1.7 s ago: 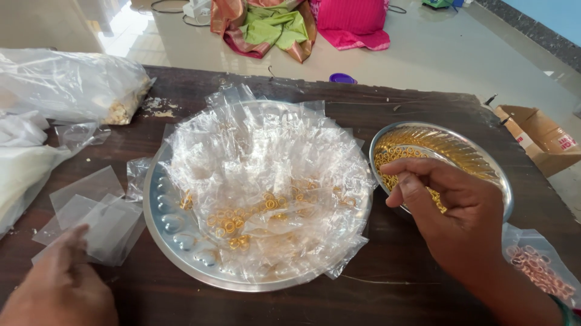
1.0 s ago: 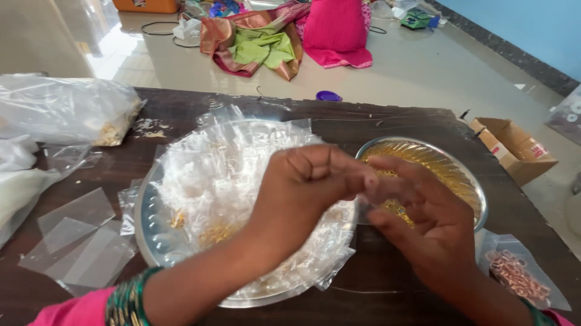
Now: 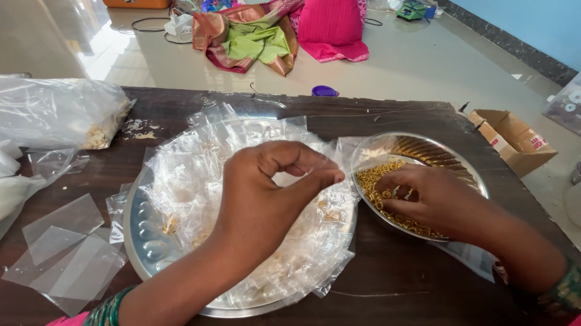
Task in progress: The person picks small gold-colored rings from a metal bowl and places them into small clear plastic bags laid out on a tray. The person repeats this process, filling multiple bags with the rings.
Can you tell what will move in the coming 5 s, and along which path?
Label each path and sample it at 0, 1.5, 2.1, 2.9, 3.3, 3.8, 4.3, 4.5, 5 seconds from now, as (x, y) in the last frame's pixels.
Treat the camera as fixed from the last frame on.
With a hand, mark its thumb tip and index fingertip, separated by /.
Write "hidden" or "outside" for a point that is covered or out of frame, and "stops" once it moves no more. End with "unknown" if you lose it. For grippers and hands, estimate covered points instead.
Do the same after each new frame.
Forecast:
small clear plastic bag: (359, 156) (353, 166) (352, 166) (352, 166) (352, 167) (353, 167) (354, 169) (348, 167) (356, 182)
pinch of small gold rings: hidden (408, 168) (406, 173) (426, 165) hidden hidden hidden (423, 162) (407, 155)
left hand: (335, 176)/(331, 174) (328, 183)/(325, 177) (328, 183)/(326, 177) (328, 183)/(327, 178) (328, 185)/(325, 179) (329, 185)/(326, 179) (329, 187)/(326, 180) (329, 185)/(324, 177) (323, 184)/(321, 178)
right hand: (382, 207)/(377, 184) (412, 157)/(397, 153) (414, 157)/(405, 162) (436, 141)/(427, 152) (408, 184)/(398, 184) (404, 193)/(397, 193) (406, 185)/(405, 189) (426, 154)/(420, 157) (441, 147)/(433, 154)

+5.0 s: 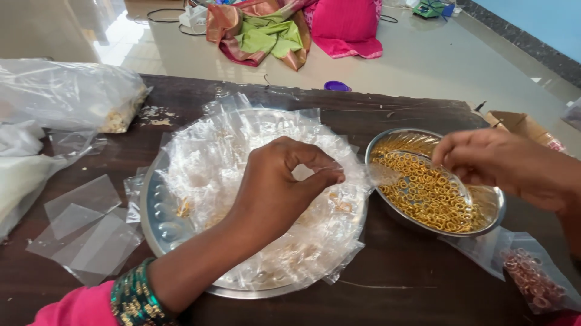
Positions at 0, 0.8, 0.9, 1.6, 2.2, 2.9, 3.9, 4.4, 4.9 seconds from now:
small clear plastic bag: (368, 177) (356, 166) (357, 164) (354, 142) (354, 140) (168, 131) (215, 229) (215, 229) hidden
small clear plastic bag: hidden hidden hidden hidden hidden hidden (99, 251) (75, 232) (281, 200)
pinch of small gold rings: (421, 152) (385, 132) (373, 134) (351, 166) (354, 165) (176, 158) (212, 235) (212, 235) hidden
left hand: (335, 176)/(334, 170) (336, 174)/(337, 173) (337, 174)/(338, 173) (335, 158)/(336, 155) (318, 155)/(322, 156) (119, 120)/(132, 115) (92, 249)/(64, 234) (69, 238)/(66, 233) (237, 207)/(247, 196)
right hand: (455, 145)/(446, 152) (365, 154)/(365, 156) (367, 154)/(363, 155) (373, 153)/(354, 105) (386, 127)/(393, 127) (392, 178)/(390, 158) unknown

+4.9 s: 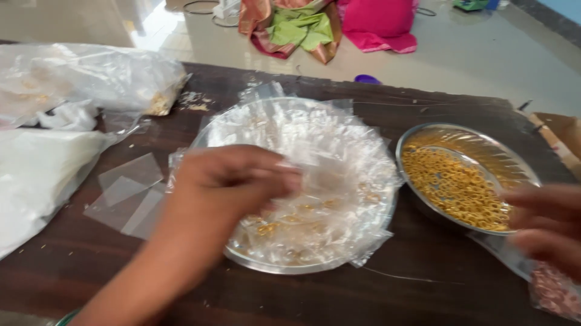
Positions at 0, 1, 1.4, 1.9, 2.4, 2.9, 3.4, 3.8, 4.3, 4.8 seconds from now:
small clear plastic bag: (322, 177) (381, 125) (390, 165) (389, 163) (394, 164) (391, 166) (389, 168) (383, 168) (386, 174) (390, 173)
pinch of small gold rings: hidden hidden (468, 154) (472, 168) (482, 170) (515, 159) (553, 146) (518, 142) (470, 137) (419, 132)
left hand: (282, 181)/(290, 171) (356, 135)/(363, 133) (375, 173)/(375, 164) (379, 176)/(378, 166) (379, 176)/(380, 166) (378, 176)/(379, 170) (376, 177)/(376, 176) (371, 176)/(370, 176) (372, 177)/(364, 181) (375, 178)/(365, 181)
right hand: (533, 259)/(522, 200) (433, 198)/(441, 177) (472, 153)/(466, 157) (474, 148)/(463, 149) (474, 146)/(458, 154) (453, 179)/(449, 176) (541, 118)/(526, 133) (514, 129)/(548, 156) (486, 182)/(506, 189) (538, 163)/(519, 168)

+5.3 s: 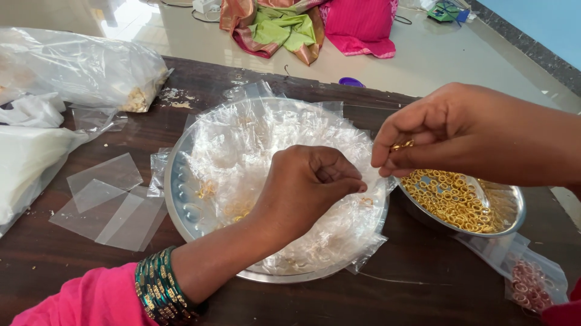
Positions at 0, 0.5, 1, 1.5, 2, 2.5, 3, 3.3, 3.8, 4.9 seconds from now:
small clear plastic bag: (372, 178) (374, 178) (371, 168) (371, 148) (357, 165) (194, 188) (244, 212) (236, 215) stops
small clear plastic bag: (131, 222) (131, 222) (131, 222) (131, 222) (131, 222) (131, 222) (131, 222) (131, 222) (136, 193) (154, 211)
pinch of small gold rings: (400, 146) (387, 152) (370, 177) (375, 164) (358, 179) (196, 205) (245, 217) (234, 218) stops
left hand: (360, 186)/(354, 184) (364, 189)/(357, 174) (361, 186)/(361, 159) (351, 168)/(359, 155) (350, 154)/(353, 146) (168, 170)/(178, 162) (231, 225)/(225, 208) (130, 201)/(107, 197) (116, 214)/(105, 220) (100, 213)/(59, 211)
right hand: (386, 165)/(382, 167) (378, 170)/(376, 169) (373, 150)/(365, 155) (391, 138)/(376, 127) (382, 152)/(370, 130) (441, 190)/(435, 169) (405, 189)/(394, 177) (419, 183)/(412, 172) (418, 182)/(412, 170) (416, 186)/(409, 174)

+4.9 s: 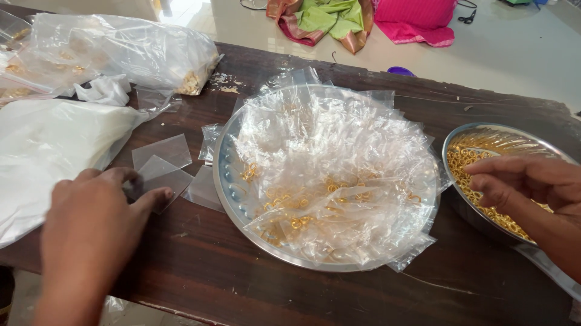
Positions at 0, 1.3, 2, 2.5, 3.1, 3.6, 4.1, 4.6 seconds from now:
small clear plastic bag: (162, 181) (498, 182) (496, 178) (512, 204) (542, 166) (555, 241) (564, 273) (568, 265)
pinch of small gold rings: hidden hidden hidden hidden hidden (516, 160) (526, 169) (529, 167)
left hand: (162, 186)/(130, 182) (442, 178)/(490, 133) (494, 163)/(497, 125) (481, 193)/(538, 151) (487, 176)/(477, 173) (503, 237)/(504, 236) (517, 289)/(521, 267) (506, 279)/(510, 259)
right hand: (485, 187)/(477, 173) (520, 176)/(488, 157) (511, 181)/(509, 144) (522, 172)/(507, 140) (496, 209)/(504, 197) (528, 162)/(510, 155) (556, 146)/(523, 150) (528, 158)/(506, 153)

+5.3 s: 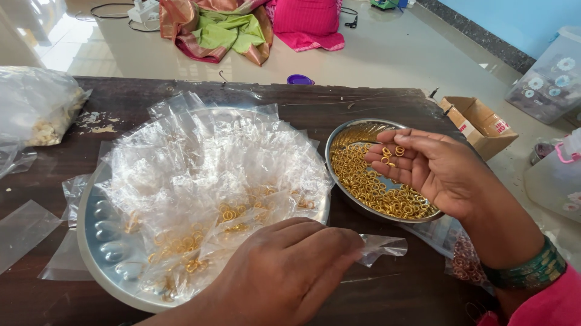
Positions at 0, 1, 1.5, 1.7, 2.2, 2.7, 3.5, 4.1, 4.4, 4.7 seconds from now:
small clear plastic bag: (377, 248) (374, 246) (373, 244) (371, 243) (369, 243) (369, 242) (349, 233) (326, 230) (325, 236) (324, 236)
pinch of small gold rings: (391, 155) (388, 157) (386, 157) (385, 156) (383, 154) (382, 152) (377, 157) (371, 162) (361, 168) (361, 167)
left hand: (346, 266)/(353, 248) (345, 264)/(350, 246) (344, 263)/(348, 245) (341, 263)/(346, 243) (340, 262)/(345, 241) (339, 261)/(345, 241) (331, 230)/(327, 232) (324, 220)/(319, 226) (326, 227)/(320, 231) (327, 227)/(322, 229)
right hand: (404, 135)/(383, 140) (400, 137)/(381, 139) (395, 137)/(379, 138) (396, 136)/(379, 138) (388, 145)/(376, 138) (385, 148)/(374, 141) (412, 132)/(399, 140) (357, 191)/(355, 194) (342, 198)/(351, 211) (341, 201)/(343, 210)

